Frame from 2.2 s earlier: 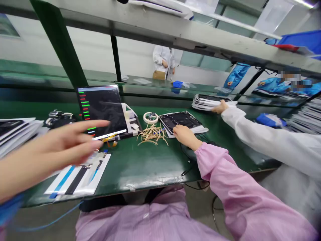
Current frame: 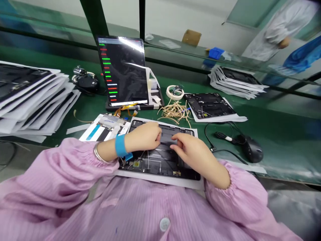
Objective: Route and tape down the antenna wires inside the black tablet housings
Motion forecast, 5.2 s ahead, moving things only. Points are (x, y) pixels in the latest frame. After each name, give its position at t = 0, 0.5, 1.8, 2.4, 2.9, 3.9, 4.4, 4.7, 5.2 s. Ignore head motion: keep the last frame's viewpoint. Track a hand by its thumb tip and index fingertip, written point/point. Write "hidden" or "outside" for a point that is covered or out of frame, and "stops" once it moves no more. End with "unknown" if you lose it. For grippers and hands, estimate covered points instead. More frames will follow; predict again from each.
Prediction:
thin black adhesive strip: hidden (212, 148) (212, 162) (184, 152) (175, 145) (171, 145) stops
tan backing paper strip: hidden (227, 147) (179, 100) hidden hidden hidden hidden hidden hidden
left hand: (160, 142)/(159, 142) (214, 147)/(208, 151) (178, 97)/(173, 101) (185, 147)/(182, 142) (166, 142)/(164, 139) (165, 141)/(162, 136) (165, 141)/(163, 136) (164, 141)/(162, 137) (163, 141)/(160, 136)
right hand: (172, 146)/(171, 140) (210, 143)/(204, 146) (230, 170)/(227, 177) (195, 159)/(185, 151) (188, 159)/(188, 148) (189, 158)/(180, 147) stops

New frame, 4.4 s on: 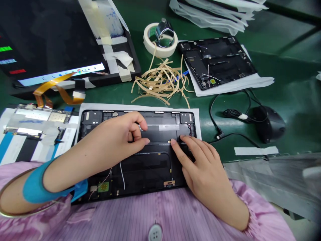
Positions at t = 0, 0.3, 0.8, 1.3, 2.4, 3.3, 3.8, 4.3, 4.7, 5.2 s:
thin black adhesive strip: (157, 143) (157, 143) (154, 143) (154, 143) (148, 142) (138, 141) (138, 139) (130, 139) (129, 139) (137, 141)
left hand: (147, 140)/(144, 131) (146, 140)/(143, 131) (144, 140)/(139, 131) (140, 138)/(141, 130) (140, 136)/(141, 130) (117, 138)/(123, 132) (117, 135)/(123, 130) (117, 135)/(122, 131) (116, 136)/(123, 131) (116, 138)/(123, 132)
right hand: (185, 159)/(172, 142) (187, 159)/(171, 142) (187, 160)/(171, 142) (187, 159)/(171, 141) (169, 158)/(153, 141) (165, 155)/(149, 139) (164, 155)/(148, 139) (153, 155)/(133, 139) (150, 154)/(130, 138) (147, 153)/(127, 139)

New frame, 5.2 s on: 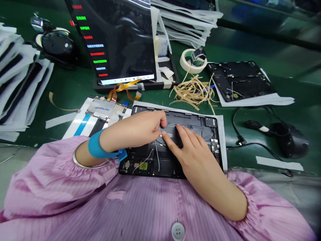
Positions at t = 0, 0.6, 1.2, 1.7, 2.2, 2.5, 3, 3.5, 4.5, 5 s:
black tablet housing on white foam sheet: (172, 141) (177, 148) stops
thin black adhesive strip: (172, 137) (182, 140) stops
curved black adhesive strip: hidden hidden hidden (175, 153) (207, 168) (212, 162) (239, 185) (240, 189) (241, 188) (237, 183)
tan backing paper strip: hidden hidden hidden hidden hidden hidden (242, 185) (243, 191) (244, 210) (239, 200)
left hand: (159, 130)/(163, 127) (137, 138)/(131, 129) (177, 162)/(170, 152) (166, 154)/(160, 157) (161, 139)/(156, 134) (188, 151)/(189, 145) (242, 188)/(229, 187) (235, 174)/(232, 177) (250, 220)/(244, 203) (243, 215)/(236, 198)
right hand: (181, 148)/(165, 134) (219, 150)/(218, 126) (182, 153)/(180, 150) (180, 150)/(183, 152) (212, 161)/(217, 165) (215, 163)/(219, 166) (251, 181)/(252, 177) (255, 200)/(244, 194) (245, 212)/(238, 208) (239, 206)/(231, 203)

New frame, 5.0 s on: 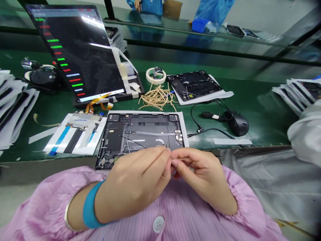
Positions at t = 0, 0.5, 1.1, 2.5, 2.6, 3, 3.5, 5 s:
curved black adhesive strip: (170, 147) (170, 146) (169, 147) (176, 161) (167, 155) (160, 144) (150, 141) (151, 141)
tan backing paper strip: (171, 157) (170, 157) (168, 158) (151, 91) hidden hidden hidden hidden
left hand: (168, 163)/(170, 156) (166, 157)/(170, 159) (163, 156)/(168, 162) (153, 95)/(149, 92) (164, 118)/(160, 117) (151, 141)/(155, 140) (159, 164)/(165, 155) (163, 168)/(165, 156)
right hand: (172, 161)/(168, 161) (171, 161)/(167, 162) (171, 163)/(167, 162) (191, 174)/(190, 177) (179, 172)/(175, 171) (171, 148)/(170, 146) (166, 145)/(168, 147) (165, 145)/(167, 147)

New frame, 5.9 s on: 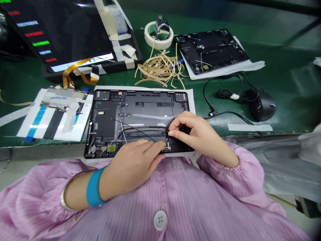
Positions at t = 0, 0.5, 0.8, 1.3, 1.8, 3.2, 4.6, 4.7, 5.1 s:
curved black adhesive strip: (152, 127) (153, 127) (153, 127) (152, 126) (152, 126) (164, 126) (157, 124) stops
left hand: (164, 155)/(165, 145) (163, 155)/(169, 146) (164, 154)/(169, 146) (162, 155)/(168, 146) (161, 153)/(168, 141) (162, 120)/(161, 115) (149, 122)/(149, 117) stops
right hand: (170, 132)/(173, 134) (170, 132)/(173, 135) (169, 132)/(172, 134) (169, 131)/(172, 134) (171, 131)/(172, 133) (176, 147)/(168, 138) (173, 137)/(166, 127) stops

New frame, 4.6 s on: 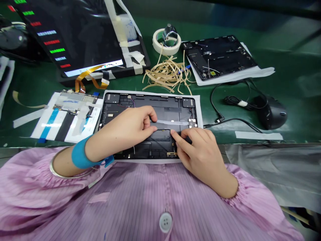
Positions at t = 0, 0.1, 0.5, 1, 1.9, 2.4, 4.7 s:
curved black adhesive strip: (163, 130) (163, 130) (163, 129) (160, 129) (140, 128) (134, 126) hidden
left hand: (155, 127)/(155, 123) (155, 127)/(155, 122) (154, 127)/(155, 123) (153, 127)/(153, 125) (131, 125)/(131, 121) (129, 125)/(132, 122) unknown
right hand: (179, 143)/(172, 132) (180, 143)/(172, 132) (178, 143)/(171, 132) (173, 142)/(165, 129) (157, 138)/(148, 126) (145, 138)/(136, 126) (218, 103)/(217, 92)

